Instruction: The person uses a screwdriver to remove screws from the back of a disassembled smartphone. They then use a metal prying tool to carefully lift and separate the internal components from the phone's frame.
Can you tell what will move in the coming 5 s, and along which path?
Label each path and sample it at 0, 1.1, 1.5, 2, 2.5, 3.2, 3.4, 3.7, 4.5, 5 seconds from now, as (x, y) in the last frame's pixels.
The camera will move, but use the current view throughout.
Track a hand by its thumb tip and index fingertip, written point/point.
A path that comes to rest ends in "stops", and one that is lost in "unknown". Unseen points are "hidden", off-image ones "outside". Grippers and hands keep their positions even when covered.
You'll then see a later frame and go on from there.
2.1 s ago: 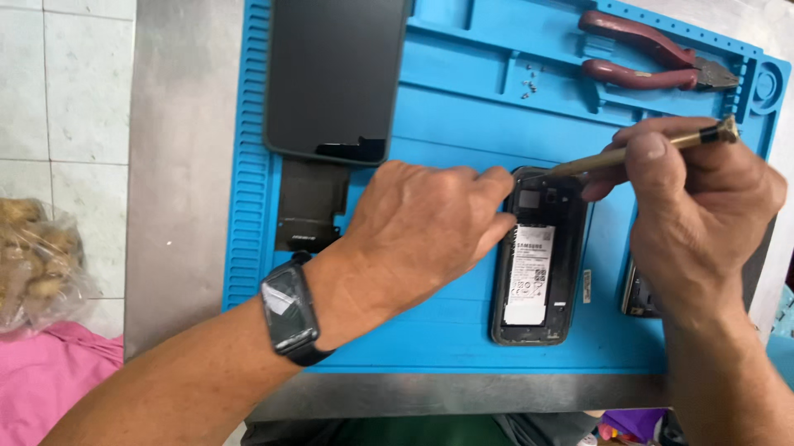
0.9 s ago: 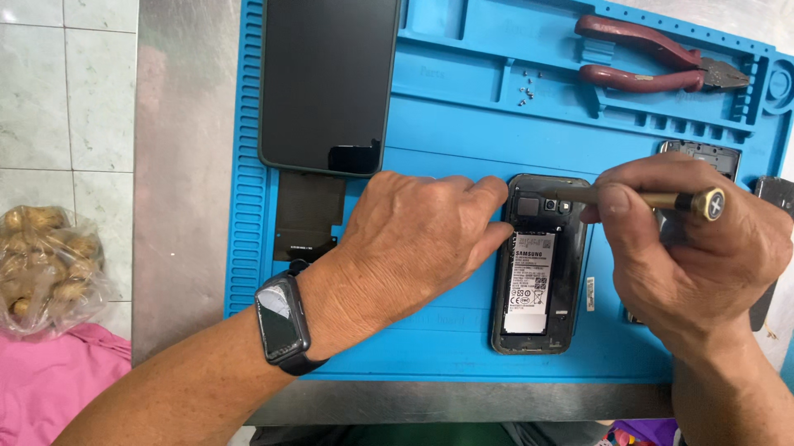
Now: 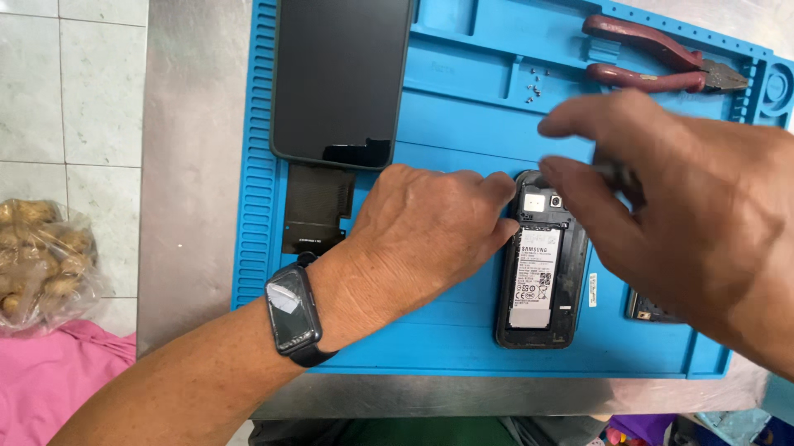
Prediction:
gold precision screwdriver: (602, 176) (575, 168) (579, 173) (584, 178) (565, 180) (550, 176) (546, 175) (570, 172) (611, 167) (612, 172)
left hand: (508, 225)/(484, 205) (517, 219)/(498, 188) (532, 198)/(525, 180) (490, 211)/(505, 209) (490, 224)/(505, 211) (491, 226)/(507, 231) (494, 222)/(527, 204) (489, 224)/(513, 221) (477, 207)/(483, 223) (456, 212)/(487, 206)
right hand: (557, 159)/(557, 125) (531, 170)/(532, 123) (541, 147)/(512, 135) (602, 165)/(563, 114) (585, 157)/(554, 136) (570, 175)/(528, 144) (559, 154)/(558, 141) (584, 160)/(557, 116) (607, 169)/(598, 97) (629, 151)/(638, 107)

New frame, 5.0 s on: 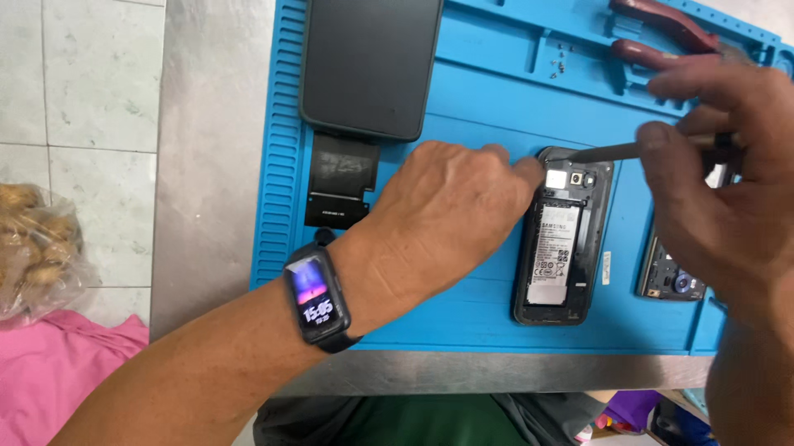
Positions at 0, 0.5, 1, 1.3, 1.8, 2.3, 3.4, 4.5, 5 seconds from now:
gold precision screwdriver: (635, 150) (653, 148) (659, 157) (634, 143) (637, 141) (633, 143) (657, 164) (651, 167) (650, 168)
left hand: (474, 192)/(507, 185) (484, 214)/(518, 204) (458, 211)/(529, 194) (455, 208)/(528, 196) (490, 217)/(530, 187) (479, 216)/(535, 191) (474, 189)/(497, 202) (482, 193)/(507, 195) (479, 194)/(501, 200)
right hand: (653, 128)/(664, 83) (637, 138)/(658, 88) (632, 135)/(658, 93) (638, 115)/(649, 79) (610, 137)/(618, 69) (618, 139)/(607, 80) (698, 133)/(684, 111) (684, 136)/(673, 120) (684, 135)/(672, 122)

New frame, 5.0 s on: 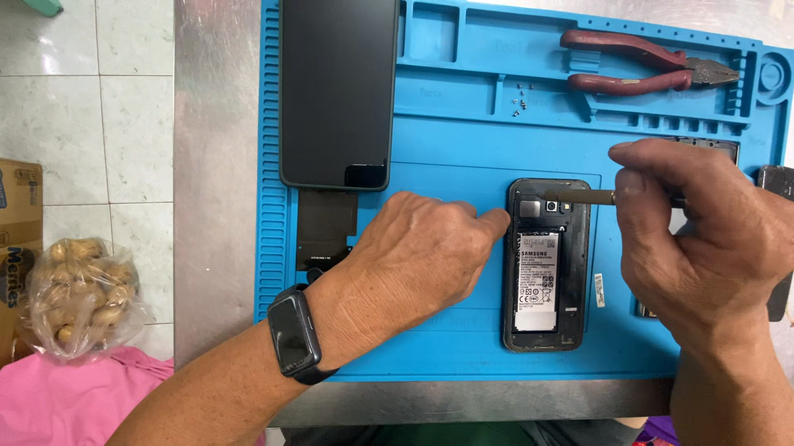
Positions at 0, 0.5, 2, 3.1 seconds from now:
left hand: (459, 229)/(481, 233) (457, 231)/(473, 240) (462, 228)/(477, 236) (486, 227)/(491, 214)
right hand: (637, 164)/(624, 152) (627, 171)/(615, 155) (655, 178)/(652, 151) (647, 172)/(636, 158)

